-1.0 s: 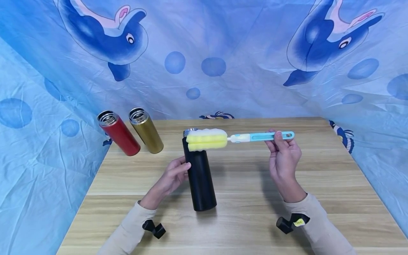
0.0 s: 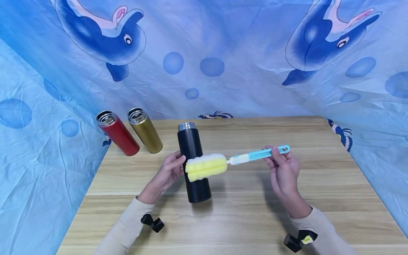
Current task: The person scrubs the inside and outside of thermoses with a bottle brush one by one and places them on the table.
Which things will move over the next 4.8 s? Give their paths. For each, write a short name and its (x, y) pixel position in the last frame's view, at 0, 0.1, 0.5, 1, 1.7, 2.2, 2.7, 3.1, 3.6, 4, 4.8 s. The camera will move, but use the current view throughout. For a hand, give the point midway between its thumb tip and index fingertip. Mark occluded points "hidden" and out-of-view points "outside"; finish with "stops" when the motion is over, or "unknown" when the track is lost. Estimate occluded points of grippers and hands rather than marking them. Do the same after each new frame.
black thermos: (194, 163) (194, 162) (193, 159) (192, 160) (195, 166) (195, 167) (197, 168) stops
yellow sponge bottle brush with blue handle: (237, 160) (237, 162) (239, 169) (238, 177) (238, 171) (239, 165) (241, 162) (241, 155) (239, 148) (239, 143) (237, 135)
left hand: (185, 155) (184, 154) (184, 151) (184, 152) (188, 157) (187, 158) (187, 160) (189, 164) (189, 165) (189, 165) (189, 159)
right hand: (272, 148) (273, 149) (274, 154) (273, 157) (272, 154) (273, 149) (276, 146) (275, 141) (274, 135) (274, 131) (274, 125)

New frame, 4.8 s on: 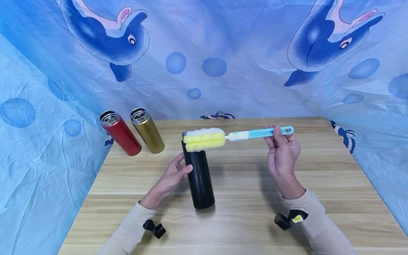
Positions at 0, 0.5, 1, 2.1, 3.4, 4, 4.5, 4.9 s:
black thermos: (198, 171) (197, 172) (199, 173) (196, 168) (190, 153) (189, 147) stops
yellow sponge bottle brush with blue handle: (238, 136) (236, 136) (238, 136) (236, 146) (242, 174) (245, 174) (247, 171) (242, 174)
left hand: (190, 160) (190, 163) (192, 162) (186, 160) (180, 145) (177, 141) stops
right hand: (275, 127) (273, 125) (274, 125) (271, 135) (275, 157) (277, 161) (279, 158) (274, 159)

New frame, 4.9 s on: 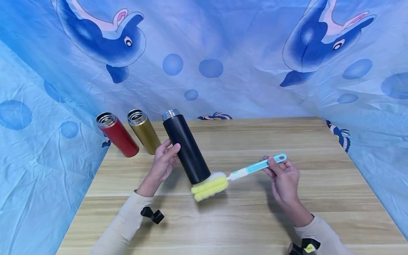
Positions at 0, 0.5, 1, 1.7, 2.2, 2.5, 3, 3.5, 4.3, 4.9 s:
black thermos: (186, 148) (181, 144) (180, 142) (175, 138) (172, 132) stops
yellow sponge bottle brush with blue handle: (239, 174) (251, 169) (268, 158) (285, 150) (298, 144) (302, 140) (306, 136) (307, 136) (301, 140) (290, 143)
left hand: (175, 142) (172, 141) (171, 139) (168, 135) stops
right hand: (270, 159) (285, 158) (304, 152) (320, 149) (333, 149) (336, 147) (336, 143) (335, 142) (325, 152) (304, 155)

